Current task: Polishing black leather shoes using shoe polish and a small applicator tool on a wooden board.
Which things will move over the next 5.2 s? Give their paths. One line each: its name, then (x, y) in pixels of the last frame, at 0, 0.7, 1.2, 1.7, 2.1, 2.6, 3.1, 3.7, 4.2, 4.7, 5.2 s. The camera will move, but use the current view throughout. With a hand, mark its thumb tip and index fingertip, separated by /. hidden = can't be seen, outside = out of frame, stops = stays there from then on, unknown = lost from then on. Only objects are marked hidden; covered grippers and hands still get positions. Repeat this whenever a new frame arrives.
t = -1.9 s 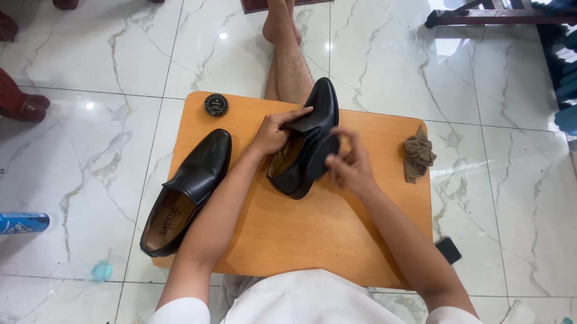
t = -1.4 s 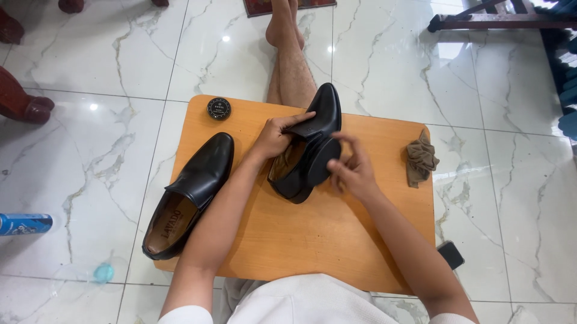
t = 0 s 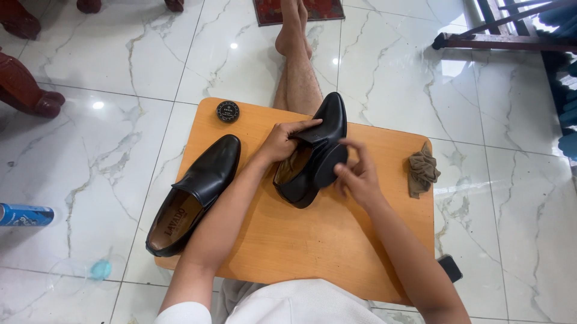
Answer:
black oval shoe brush: (329, 165) (340, 155) (319, 178) (340, 156) (348, 150) (335, 164) (351, 149) (353, 144) (351, 146) (347, 152) (346, 155)
left hand: (293, 141)/(321, 122) (297, 142)/(324, 124) (297, 140)/(323, 122) (297, 141)/(323, 123) (297, 141)/(324, 124) (297, 141)/(324, 122) (296, 142)/(325, 123) (297, 143)/(325, 123) (298, 143)/(325, 123) (296, 144)/(325, 124) (295, 143)/(311, 99)
right hand: (339, 166)/(348, 139) (351, 159)/(359, 137) (327, 181)/(334, 149) (351, 157)/(360, 133) (359, 152)/(367, 130) (344, 163)/(351, 135) (363, 147)/(367, 126) (366, 144)/(369, 128) (364, 145)/(366, 127) (357, 151)/(363, 131) (354, 155)/(360, 132)

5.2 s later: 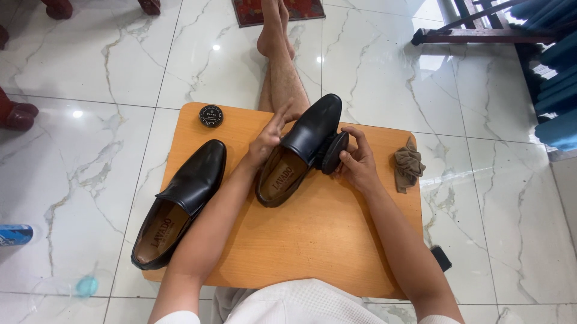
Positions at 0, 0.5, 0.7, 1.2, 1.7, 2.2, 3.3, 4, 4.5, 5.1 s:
black leather loafer: (298, 150) (295, 163) (290, 172) (283, 181) (284, 190) (287, 191) (287, 189) (287, 188) (291, 188) (291, 191)
black oval shoe brush: (333, 152) (333, 150) (328, 155) (339, 139) (332, 152) (343, 137) (336, 139) (334, 141) (346, 133) (342, 135)
left hand: (280, 143)/(295, 98) (295, 140)/(306, 118) (293, 143)/(301, 134) (291, 128)/(300, 144) (299, 143)/(315, 144) (302, 144)/(318, 144) (301, 140)/(320, 139) (300, 140)/(318, 137) (298, 142)/(316, 141) (302, 145)/(318, 140)
right hand: (340, 152)/(345, 128) (342, 151)/(347, 128) (336, 156)/(340, 134) (352, 142)/(356, 130) (341, 154)/(339, 140) (357, 140)/(344, 137) (352, 143)/(338, 148) (344, 142)/(338, 150) (358, 141)/(343, 149) (353, 143)/(338, 150)

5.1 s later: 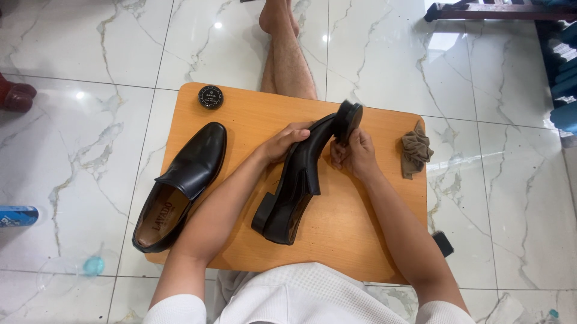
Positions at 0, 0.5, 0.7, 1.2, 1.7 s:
black oval shoe brush: (348, 121) (350, 119) (341, 129) (331, 145) (334, 145)
right hand: (359, 130)/(343, 137) (360, 129)/(347, 134) (353, 135)/(344, 142) (337, 149)/(331, 154) (346, 148)/(340, 159)

